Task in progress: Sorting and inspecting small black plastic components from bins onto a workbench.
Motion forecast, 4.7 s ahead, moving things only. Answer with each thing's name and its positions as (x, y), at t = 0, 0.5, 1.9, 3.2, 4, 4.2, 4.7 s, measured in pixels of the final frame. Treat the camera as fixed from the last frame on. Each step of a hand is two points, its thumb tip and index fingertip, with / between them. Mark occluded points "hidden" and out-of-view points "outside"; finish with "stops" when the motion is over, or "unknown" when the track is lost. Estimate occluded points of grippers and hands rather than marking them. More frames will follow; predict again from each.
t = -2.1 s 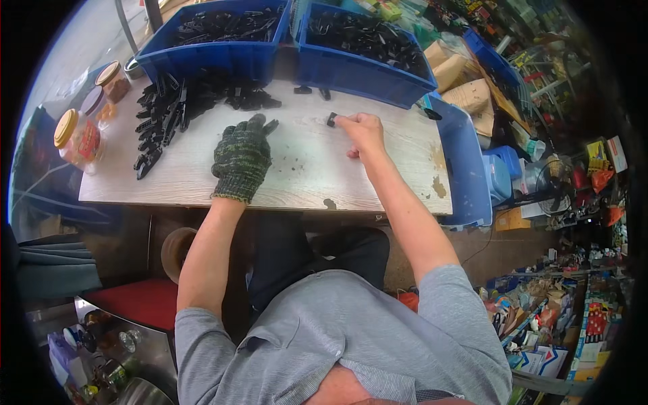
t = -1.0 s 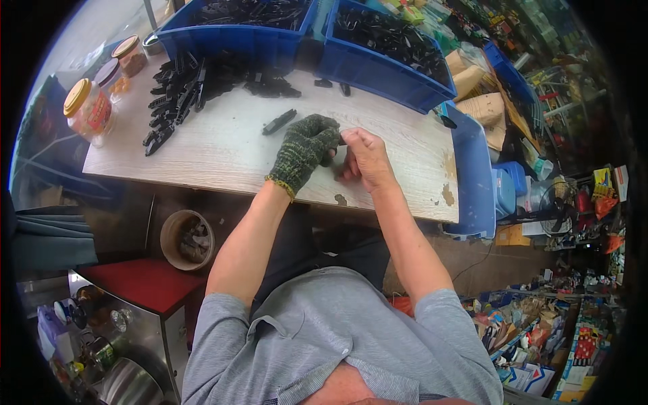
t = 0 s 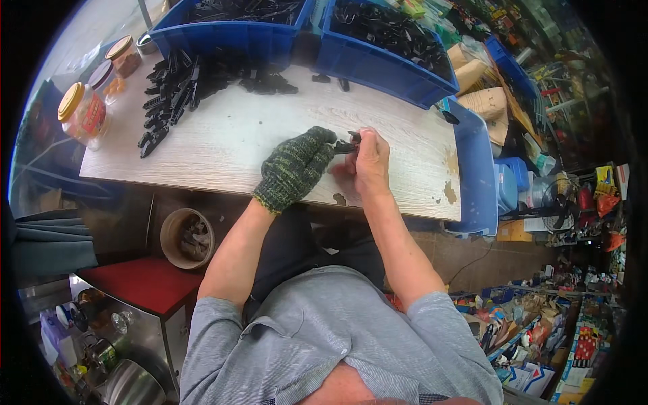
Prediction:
small black plastic clip: (344, 84) (344, 84) (344, 84) (344, 84) (347, 82) (346, 96) (328, 131)
left hand: (324, 148)/(327, 136) (332, 141)/(332, 123) (296, 108)/(297, 95) (267, 116)/(264, 107) (280, 116)/(281, 102) (284, 115)/(287, 98) (324, 125)/(325, 110)
right hand: (367, 126)/(354, 141) (366, 129)/(360, 147) (369, 130)/(365, 146) (422, 122)/(418, 129) (346, 88)/(354, 96) (351, 98)/(353, 108) (337, 124)/(334, 140)

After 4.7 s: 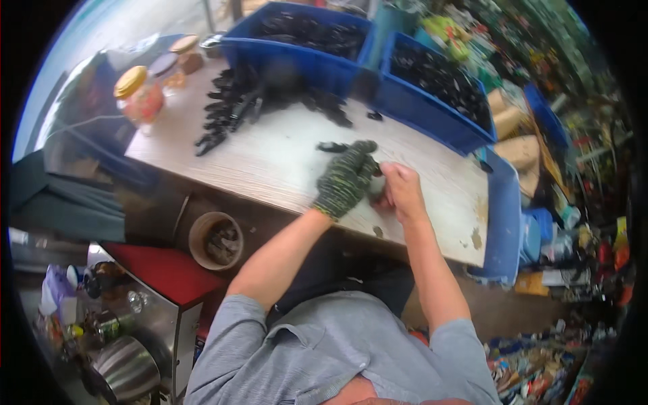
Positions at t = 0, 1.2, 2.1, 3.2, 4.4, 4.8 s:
small black plastic clip: (378, 169) (395, 169) (402, 171) (404, 172) (492, 188) hidden
long black plastic piece: (332, 148) (390, 179) (405, 176) hidden (490, 181) hidden
left hand: (372, 162)/(374, 148) (370, 178)/(375, 168) (387, 172)/(390, 155) (390, 177)/(392, 154) (397, 181)/(398, 169) (395, 183)/(396, 170)
right hand: (383, 163)/(379, 177) (406, 162)/(392, 173) (407, 166)/(399, 182) (410, 166)/(399, 180) (499, 186)/(491, 183) (477, 165)/(474, 163)

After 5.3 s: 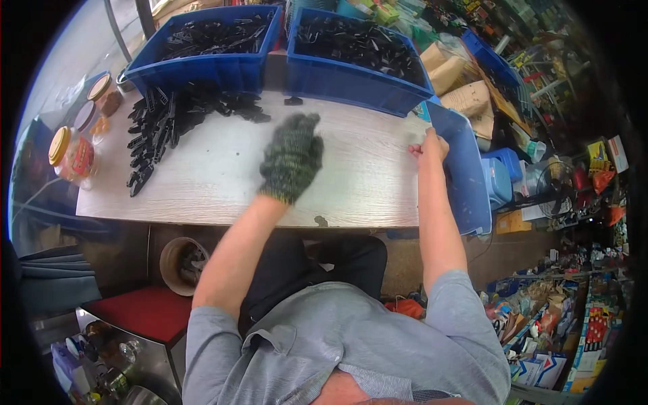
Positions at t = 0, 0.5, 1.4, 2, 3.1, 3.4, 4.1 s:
small black plastic clip: (294, 101) hidden hidden hidden (349, 150) (347, 152) (358, 155)
long black plastic piece: hidden hidden hidden hidden (334, 160) (339, 159) (351, 158)
left hand: (313, 137)/(313, 117) (300, 131)/(307, 117) (331, 146)/(332, 137) (338, 150)/(341, 153) (323, 161)/(321, 153) (326, 156)/(325, 150) (336, 154)/(329, 138)
right hand: (429, 126)/(424, 133) (404, 137)/(400, 139) (337, 149)/(330, 148) (339, 146)/(332, 156) (359, 142)/(346, 150) (358, 144)/(346, 154) (370, 145)/(363, 157)

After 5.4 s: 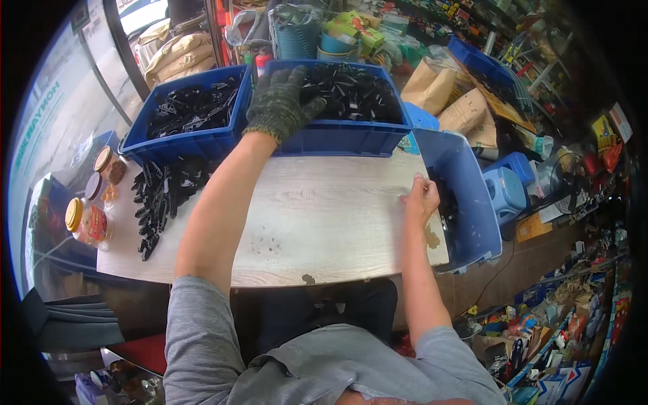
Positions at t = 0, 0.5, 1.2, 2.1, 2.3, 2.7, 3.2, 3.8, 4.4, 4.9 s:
handful of black plastic clips: hidden hidden hidden (320, 95) (322, 91) (318, 82) (318, 138) (337, 177) (316, 170) (316, 170)
left hand: (316, 98)/(299, 65) (328, 97)/(327, 71) (332, 96)/(322, 80) (328, 94)/(321, 81) (328, 92)/(322, 81) (326, 78)/(317, 63) (326, 125)/(326, 107) (337, 175)/(338, 154) (332, 147)/(335, 133) (336, 71)/(325, 44)

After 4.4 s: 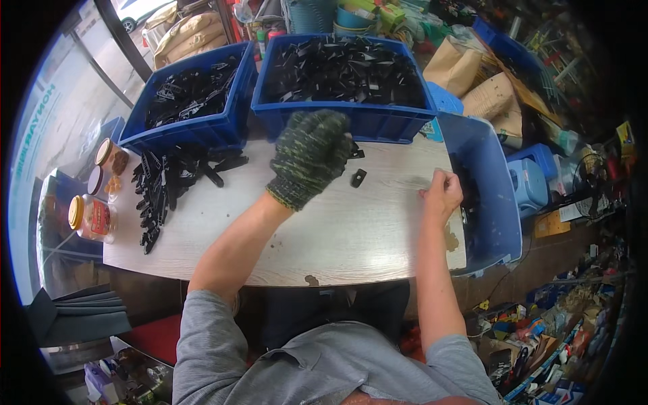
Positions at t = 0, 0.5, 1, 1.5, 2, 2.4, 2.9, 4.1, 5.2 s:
handful of black plastic clips: hidden hidden hidden hidden (329, 60) (314, 45) (340, 155) (332, 177) (332, 177)
left hand: (341, 136)/(344, 120) (348, 48)/(334, 18) (345, 61)/(336, 39) (340, 61)/(334, 42) (332, 52)/(327, 40) (320, 36)/(314, 21) (350, 139)/(354, 120) (386, 101)/(383, 70) (367, 68)/(358, 54)

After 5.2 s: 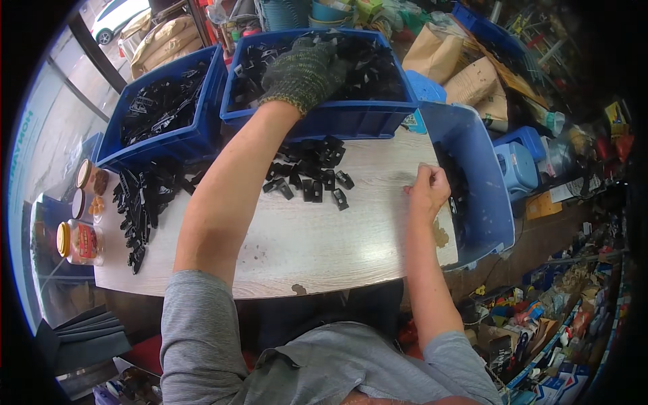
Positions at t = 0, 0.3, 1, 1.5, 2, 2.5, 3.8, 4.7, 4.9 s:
handful of black plastic clips: (334, 69) (334, 68) (320, 105) (324, 168) (303, 166) stops
handful of black plastic clips: hidden hidden hidden hidden hidden hidden (332, 59) (321, 41) (326, 45)
left hand: (342, 63)/(332, 48) (340, 61)/(331, 51) (331, 85)/(336, 67) (332, 160)/(333, 141) (347, 72)/(340, 43) (363, 59)/(354, 37) (340, 70)/(345, 45) (332, 47)/(336, 24) (344, 52)/(343, 25)

